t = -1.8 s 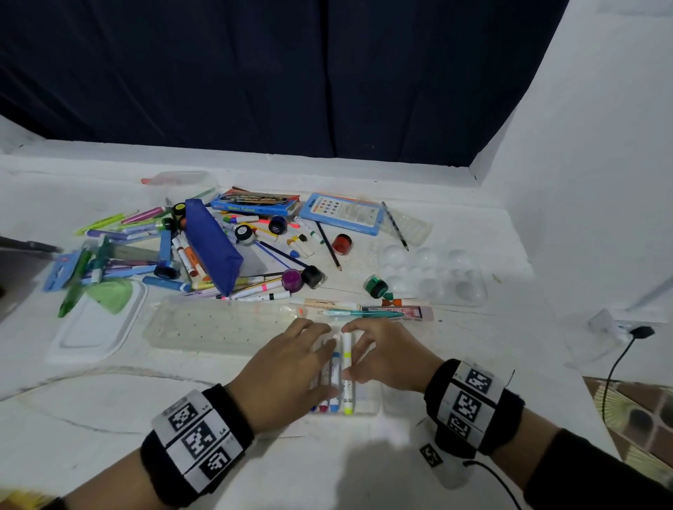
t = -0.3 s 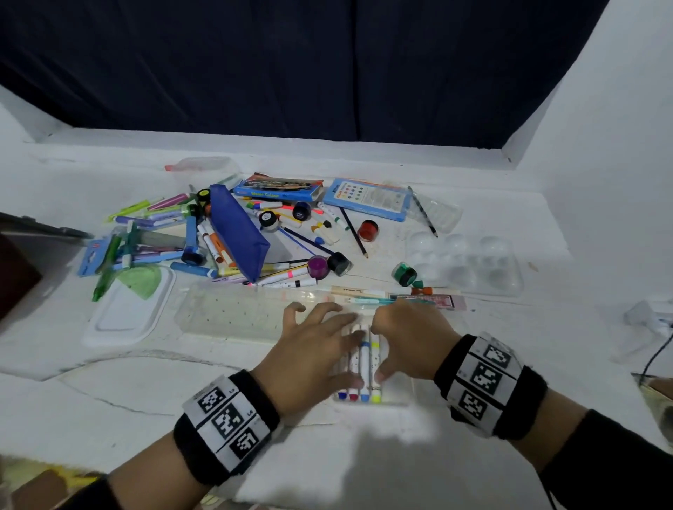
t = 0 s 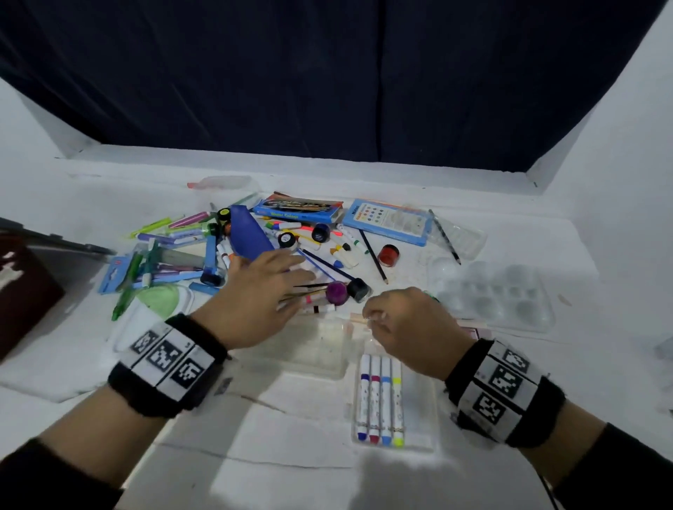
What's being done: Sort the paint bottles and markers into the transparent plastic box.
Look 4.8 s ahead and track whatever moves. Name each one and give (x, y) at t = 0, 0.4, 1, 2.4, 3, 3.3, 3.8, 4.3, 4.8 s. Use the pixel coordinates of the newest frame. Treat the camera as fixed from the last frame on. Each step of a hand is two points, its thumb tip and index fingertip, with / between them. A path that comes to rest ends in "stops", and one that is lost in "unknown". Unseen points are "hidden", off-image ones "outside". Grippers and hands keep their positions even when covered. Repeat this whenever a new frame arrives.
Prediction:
blue pencil pouch: (248, 233) (242, 239) (263, 229) stops
white marker with pink ends: (305, 300) (305, 300) (294, 300) (405, 396) (407, 401) (407, 402) (407, 401) hidden hidden
white marker with black ends: (313, 309) (313, 309) (334, 285) (424, 399) (419, 403) (419, 404) (419, 402) hidden hidden
left hand: (308, 298)/(319, 275) (262, 267)/(272, 251) (285, 279)/(277, 276) (426, 394)/(420, 354) (414, 418)/(409, 365) (411, 420)/(406, 359) (413, 416)/(410, 363) (280, 350)/(271, 353) (204, 263)/(227, 257)
right hand: (372, 320)/(363, 318) (326, 296)/(316, 303) (328, 284)/(324, 283) (421, 371)/(424, 359) (416, 420)/(410, 356) (414, 419)/(413, 359) (414, 424)/(417, 365) (336, 324)/(337, 320) (290, 332)/(295, 308)

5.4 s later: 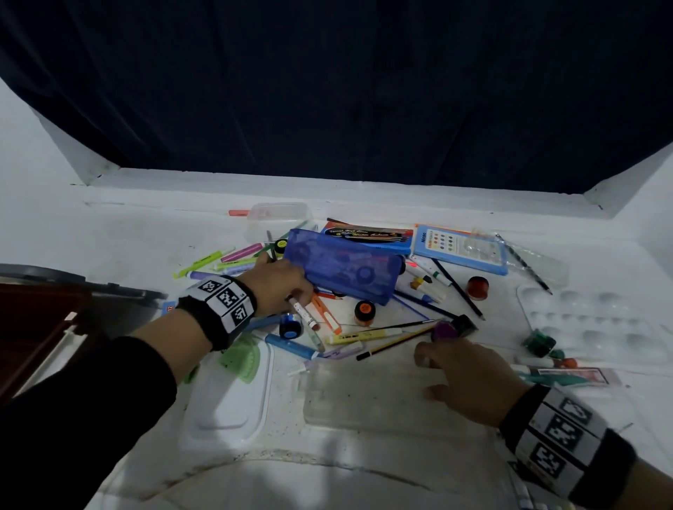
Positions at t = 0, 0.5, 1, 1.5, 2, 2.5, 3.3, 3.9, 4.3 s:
white marker with brown ends: (303, 312) (351, 282) (590, 460) (621, 470) (628, 478) (629, 479) (623, 477) stops
purple paint bottle: (446, 332) (446, 332) (446, 332) (446, 332) (446, 332) (446, 332) (445, 340) (437, 355) (432, 408)
dark green paint bottle: (539, 343) (539, 343) (539, 343) (539, 343) (539, 343) (539, 343) (538, 336) (478, 390) (466, 417)
left hand: (294, 304)/(303, 302) (335, 282)/(355, 288) (590, 430)/(560, 441) (633, 443)/(604, 419) outside/(594, 431) (642, 508)/(590, 442) (467, 333)/(451, 317) (447, 356)/(463, 344) (438, 421)/(449, 408)
right hand: (417, 391)/(415, 364) (459, 370)/(460, 357) (617, 466)/(591, 414) (635, 485)/(591, 410) (638, 486)/(594, 421) (635, 483)/(589, 411) (546, 342)/(534, 322) (480, 408)/(462, 372) (471, 430)/(461, 411)

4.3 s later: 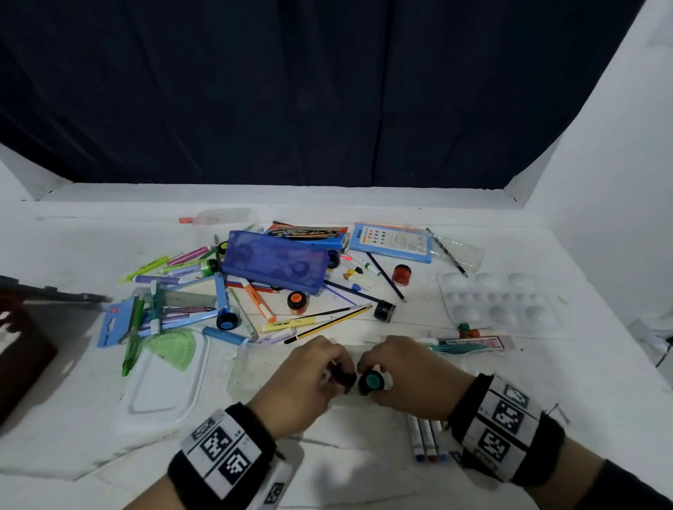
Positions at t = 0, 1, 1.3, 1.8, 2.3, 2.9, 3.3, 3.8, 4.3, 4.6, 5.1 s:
orange paint bottle: (298, 302) (296, 300) (295, 301) (317, 281) (338, 351) (346, 358) stops
black paint bottle: (384, 311) (383, 311) (382, 310) (387, 288) (372, 348) (370, 358) stops
red paint bottle: (402, 274) (402, 274) (402, 274) (402, 274) (402, 274) (402, 274) (400, 275) (388, 274) (346, 337) (326, 370) (321, 382)
light blue paint bottle: (227, 321) (227, 321) (227, 321) (227, 321) (227, 321) (227, 321) (227, 321) (227, 321) (232, 315) (227, 296) (287, 365)
left hand: (345, 386)/(352, 374) (303, 310)/(312, 304) (300, 305)/(304, 305) (330, 292)/(326, 276) (347, 363)/(354, 341) (354, 361)/(357, 340) (353, 352)/(352, 342) (234, 302)/(249, 293) (230, 322)/(238, 304) (233, 303)/(221, 295) (295, 374)/(293, 355)
right hand: (370, 390)/(366, 377) (387, 306)/(382, 304) (381, 313)/(382, 303) (385, 297)/(376, 271) (371, 361)/(358, 339) (369, 340)/(364, 333) (400, 281)/(391, 268) (389, 276)/(377, 270) (339, 339)/(323, 329) (320, 381)/(305, 369) (324, 388)/(312, 382)

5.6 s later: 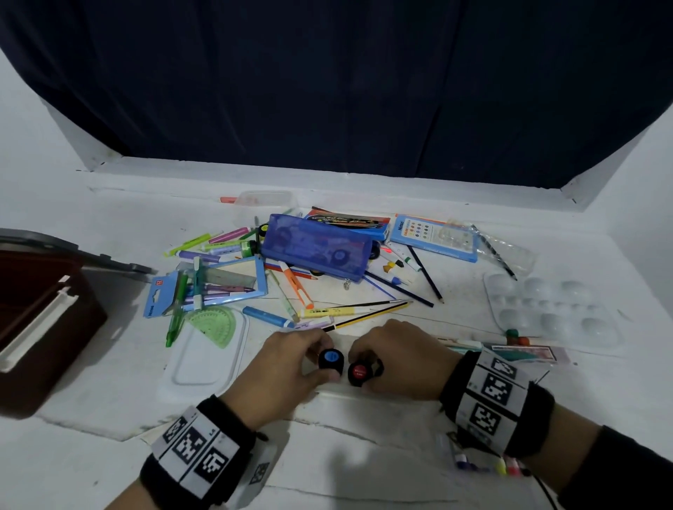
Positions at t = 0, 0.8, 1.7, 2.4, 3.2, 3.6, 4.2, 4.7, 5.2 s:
blue pencil pouch: (317, 247) (332, 250) (320, 311) (301, 301) stops
dark blue paint bottle: (374, 249) (374, 249) (371, 251) (416, 269) (367, 344) (362, 349) stops
yellow paint bottle: hidden hidden (331, 263) (340, 257) (337, 338) (338, 347) stops
white paint bottle: hidden hidden (340, 259) (340, 259) (340, 259) (340, 259) (340, 259) (339, 257) (356, 255)
left hand: (338, 376)/(334, 354) (320, 254)/(327, 212) (310, 286)/(320, 285) (347, 276)/(325, 269) (344, 358)/(345, 340) (345, 345)/(347, 339) (323, 323)/(330, 312) (241, 242)/(246, 226) (249, 241)/(248, 232)
right hand: (356, 375)/(347, 363) (378, 290)/(374, 284) (385, 251)/(362, 245) (426, 265)/(409, 262) (363, 354)/(359, 347) (361, 353)/(352, 337) (344, 290)/(357, 292) (333, 262)/(326, 245) (348, 260)/(343, 248)

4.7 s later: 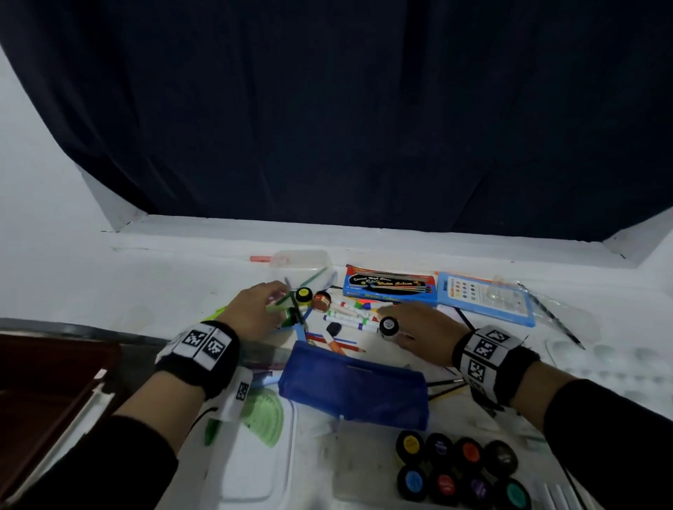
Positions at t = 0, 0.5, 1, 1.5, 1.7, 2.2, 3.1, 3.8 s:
white paint bottle: (389, 327) (409, 326) (392, 413) (386, 473) (385, 473) stops
light green paint bottle: (287, 315) (285, 306) (338, 391) (354, 471) (354, 470) (351, 475) (350, 474) hidden
left hand: (284, 314)/(288, 295) (291, 311)/(289, 300) (344, 423)/(348, 377) (362, 501)/(368, 457) (361, 500)/(365, 460) (363, 491)/(374, 459) (294, 294)/(301, 282) (303, 300)/(305, 289)
right hand: (387, 335)/(376, 315) (404, 334)/(397, 320) (385, 432)/(390, 412) (382, 491)/(384, 476) (380, 495)/(381, 472) (371, 495)/(372, 465) (339, 311)/(336, 310) (328, 307)/(325, 302)

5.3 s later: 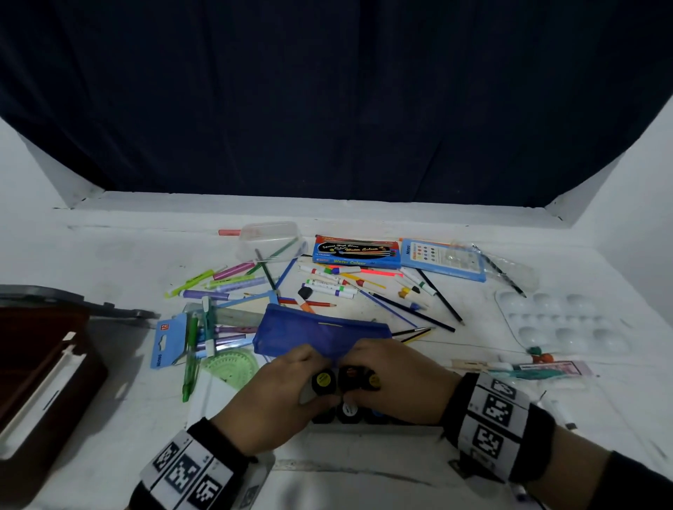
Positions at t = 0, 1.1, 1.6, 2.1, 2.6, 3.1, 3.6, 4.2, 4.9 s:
transparent hinged paint box: (373, 419) (380, 396) (372, 459) (366, 460) (375, 457) (378, 480) (374, 468) (370, 471) (348, 467)
purple paint bottle: hidden (429, 409) (440, 488) (429, 499) (429, 499) (429, 499) (429, 499) (429, 499) hidden
dark green paint bottle: hidden (459, 410) (478, 493) (465, 504) (465, 504) (465, 504) (465, 504) (465, 504) hidden
orange paint bottle: hidden (426, 381) (435, 450) (423, 463) stops
black paint bottle: hidden (452, 382) (466, 452) (453, 461) (453, 461) (453, 461) (453, 461) (453, 461) hidden
red paint bottle: hidden (402, 408) (408, 491) (397, 500) stops
light blue paint bottle: hidden (374, 407) (370, 489) (364, 498) stops
dark blue paint bottle: hidden (399, 380) (403, 447) (393, 460) stops
yellow paint bottle: hidden (372, 379) (369, 445) (362, 459) stops
white paint bottle: (349, 411) (342, 404) (330, 483) (329, 494) stops
light green paint bottle: hidden (317, 405) (295, 487) (297, 496) stops
lemon yellow paint bottle: (324, 381) (321, 379) (302, 446) (300, 458) stops
brown paint bottle: (353, 378) (345, 378) (334, 443) (331, 457) stops
left hand: (339, 402)/(338, 375) (328, 433)/(334, 375) outside/(323, 431) (329, 426)/(307, 393) (323, 396)/(318, 397) (283, 451)/(290, 429) (285, 497)/(287, 464) (286, 491)/(284, 482) (280, 500)/(287, 480)
right hand: (346, 396)/(345, 385) (460, 434)/(447, 371) outside/(462, 441) (447, 412)/(451, 387) (440, 395)/(443, 377) (471, 437)/(465, 442) (458, 483)/(464, 450) (461, 488)/(456, 437) outside/(395, 444)

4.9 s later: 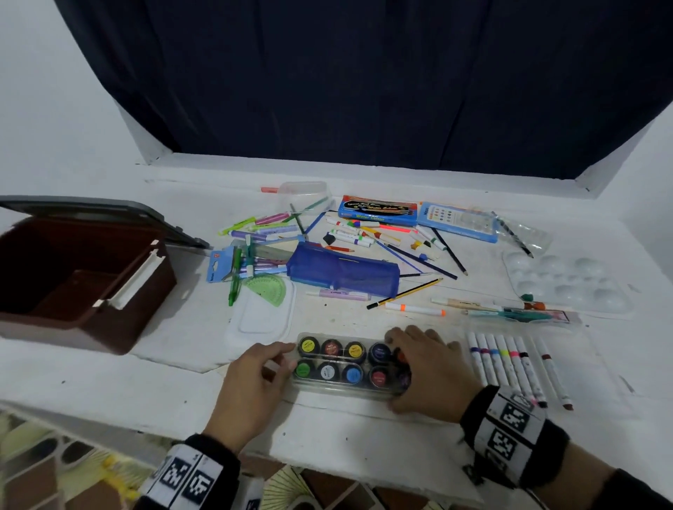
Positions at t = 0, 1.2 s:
transparent hinged paint box: (349, 365) (49, 247)
orange paint bottle: (401, 356) (105, 234)
red paint bottle: (379, 378) (68, 258)
light blue paint bottle: (353, 374) (50, 257)
dark blue paint bottle: (380, 353) (87, 234)
yellow paint bottle: (355, 351) (74, 236)
white paint bottle: (328, 372) (50, 259)
light green paint bottle: (304, 369) (40, 260)
lemon yellow paint bottle: (308, 346) (53, 239)
brown paint bottle: (332, 348) (64, 238)
left hand: (293, 366)/(299, 351) outside
right hand: (385, 405)/(385, 343) (65, 277)/(89, 215)

